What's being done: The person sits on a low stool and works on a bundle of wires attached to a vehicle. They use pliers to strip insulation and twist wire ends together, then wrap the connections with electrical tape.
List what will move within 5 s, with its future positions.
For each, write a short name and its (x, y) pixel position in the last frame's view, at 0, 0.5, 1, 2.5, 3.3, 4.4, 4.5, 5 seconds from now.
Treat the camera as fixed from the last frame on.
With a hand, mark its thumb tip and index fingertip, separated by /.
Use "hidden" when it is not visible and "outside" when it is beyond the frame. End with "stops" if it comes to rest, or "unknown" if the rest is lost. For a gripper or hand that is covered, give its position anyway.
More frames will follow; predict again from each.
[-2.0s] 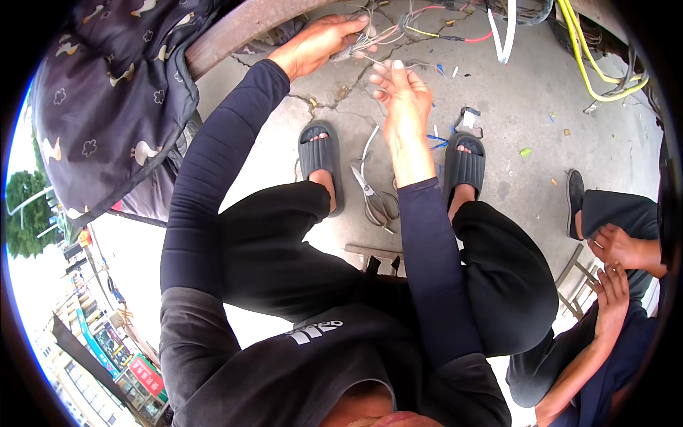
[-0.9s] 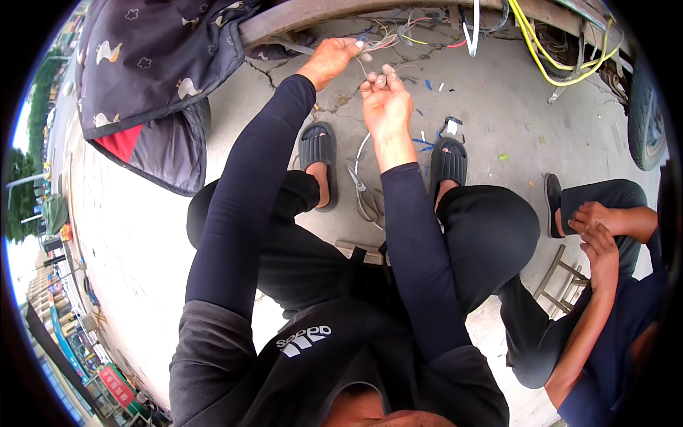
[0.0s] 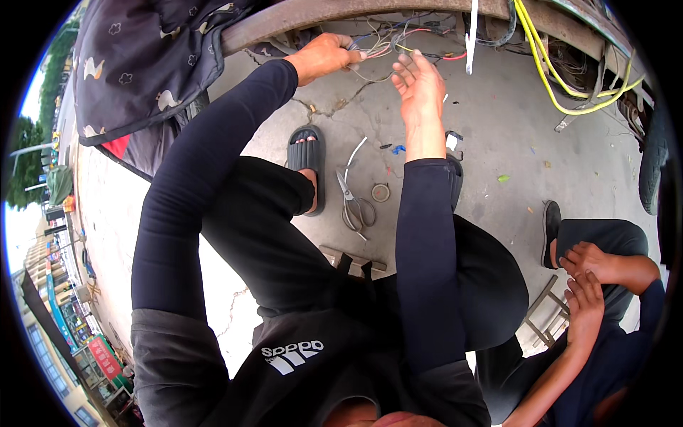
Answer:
metal scissors: (350, 201) (350, 201) (350, 201) (350, 201) (353, 210) (427, 78) (426, 78) (419, 75)
bundle of thin multicolored wires: (380, 48) (395, 44) (380, 45) hidden (381, 41) (379, 46) stops
left hand: (367, 57)/(357, 60) (383, 55)/(370, 56) (369, 56)/(357, 61) (388, 54)/(386, 61) (373, 38)/(372, 45) (366, 43)/(372, 48) stops
right hand: (421, 54)/(410, 55) (405, 54)/(423, 48) (389, 45)/(399, 44) (369, 199)/(379, 200) (339, 207)/(346, 195) (422, 98)/(426, 88) (422, 98)/(426, 88) (420, 93)/(421, 82)

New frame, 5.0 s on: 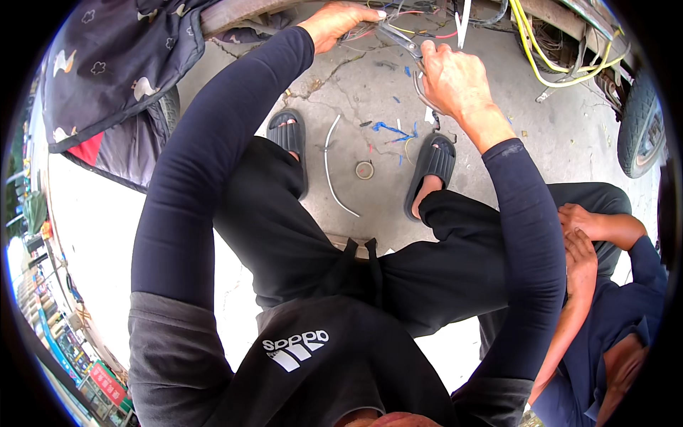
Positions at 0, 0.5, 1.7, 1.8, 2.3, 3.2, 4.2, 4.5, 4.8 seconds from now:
metal scissors: (414, 51) (426, 61) (434, 57) (434, 58) (440, 60) (383, 172) stops
bundle of thin multicolored wires: (391, 18) (404, 26) (420, 31) (420, 32) (424, 31) (411, 19) (383, 11) (392, 11) (403, 11)
left hand: (382, 15)/(382, 21) (396, 23)/(395, 28) (411, 33)/(409, 37) (412, 33)/(409, 38) (414, 32)/(411, 37) (397, 17)/(394, 25) (375, 11)/(371, 10) (382, 13)/(373, 7) (393, 14)/(381, 1)
right hand: (437, 66)/(437, 56) (450, 74)/(448, 62) (459, 73)/(455, 60) (459, 73)/(455, 59) (461, 74)/(461, 61) (405, 149)/(412, 132) (406, 40)/(402, 42) (412, 14)/(416, 17) (422, 2)/(423, 4)

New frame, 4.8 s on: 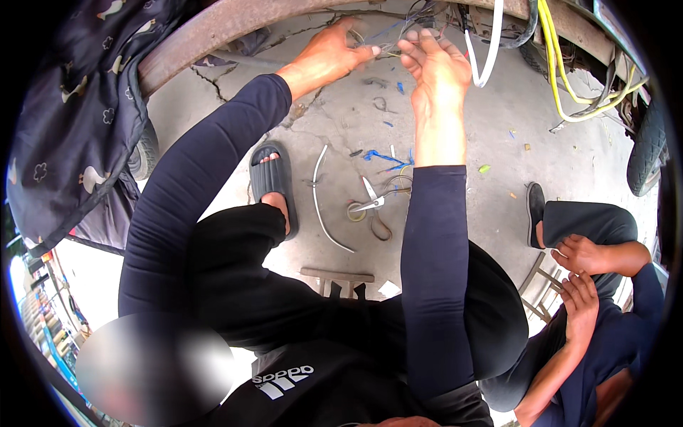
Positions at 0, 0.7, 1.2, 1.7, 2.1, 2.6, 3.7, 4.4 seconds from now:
bundle of thin multicolored wires: (394, 46) (412, 53) (442, 54) (446, 83) (384, 79) (385, 70) (358, 69) (352, 105)
left hand: (378, 52)/(359, 27) (396, 86)/(409, 57) (438, 71)/(430, 64) (410, 120)/(428, 97) (355, 94)/(338, 64) (358, 65)/(346, 51) (339, 70)/(330, 90) (296, 105)/(304, 102)
right hand: (425, 32)/(424, 33) (416, 67)/(412, 63) (451, 45)/(446, 42) (485, 71)/(474, 66) (437, 87)/(437, 72) (426, 75)/(431, 61) (373, 62)/(401, 47) (333, 168)/(341, 139)

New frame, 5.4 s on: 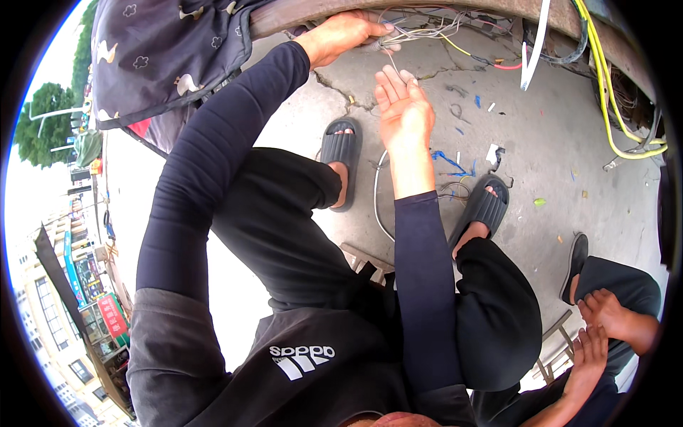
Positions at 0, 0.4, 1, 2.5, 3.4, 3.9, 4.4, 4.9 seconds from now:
bundle of thin multicolored wires: (414, 33) (416, 37) (424, 46) (449, 59) (413, 61) (420, 60) (425, 64) (431, 74)
left hand: (390, 29)/(392, 33) (389, 35)/(394, 40) (398, 33)/(399, 38) (423, 59)/(417, 52) (387, 46)/(385, 58) (391, 57)/(391, 63) (391, 88)/(388, 86) (390, 100)/(397, 91)
right hand: (417, 79)/(399, 72) (449, 67)/(430, 63) (476, 74)/(455, 78) (477, 80)/(475, 73) (438, 81)/(438, 73) (442, 81)/(441, 72) (454, 85)/(449, 77) (472, 106)/(472, 97)

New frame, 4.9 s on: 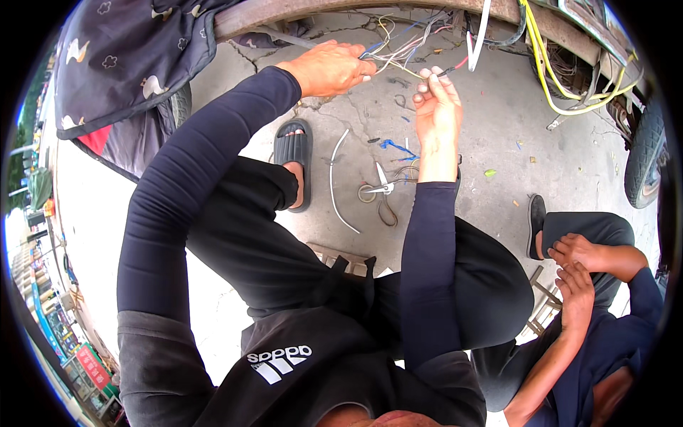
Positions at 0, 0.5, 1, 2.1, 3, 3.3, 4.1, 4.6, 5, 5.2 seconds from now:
bundle of thin multicolored wires: (398, 53) (398, 49) (384, 43) (390, 52) (381, 45) (376, 45) (380, 42) (382, 43) (383, 40) (389, 41)
left hand: (364, 78)/(368, 71) (367, 70)/(366, 66) (357, 49)/(357, 51) (359, 60)/(363, 51) (348, 50)/(351, 51) (349, 43)/(346, 45) (348, 39)/(351, 43) (350, 44)/(352, 43) (355, 47)/(363, 41) (359, 47)/(362, 43)
right hand: (434, 77)/(434, 70) (425, 73)/(423, 67) (398, 48)/(399, 55) (404, 82)/(399, 78) (361, 59)/(359, 59) (362, 63)/(359, 60) (375, 57)/(374, 59) (411, 56)/(401, 53) (415, 41)/(404, 37) (430, 50)/(422, 43)

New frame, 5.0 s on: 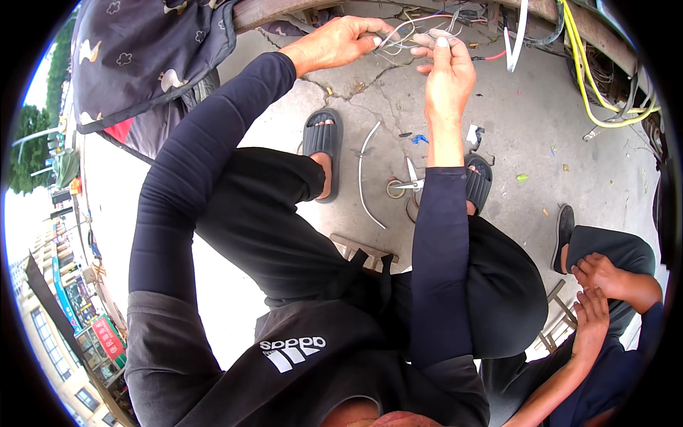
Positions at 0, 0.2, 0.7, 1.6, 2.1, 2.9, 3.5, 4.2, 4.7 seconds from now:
metal scissors: (414, 187) (414, 187) (414, 187) (414, 187) (414, 187) (414, 187) (414, 187) (414, 187) (397, 188)
bundle of thin multicolored wires: (410, 37) (417, 38) (422, 40) (416, 48) (424, 50) (392, 37) (404, 31) (389, 46) (377, 76)
left hand: (379, 44)/(388, 37) (384, 44)/(388, 39) (386, 41)/(382, 46) (380, 44)/(383, 44) (393, 59)/(385, 46) (369, 49)/(363, 40) (375, 38)/(377, 33) (356, 63)/(344, 67) (342, 73)/(333, 85)
right hand: (444, 41)/(433, 35) (461, 51)/(453, 42) (462, 68)/(460, 64) (421, 85)/(415, 87) (448, 79)/(445, 80) (392, 33)/(396, 34) (398, 39)/(392, 39) (336, 101)/(338, 91) (393, 166)/(401, 171)

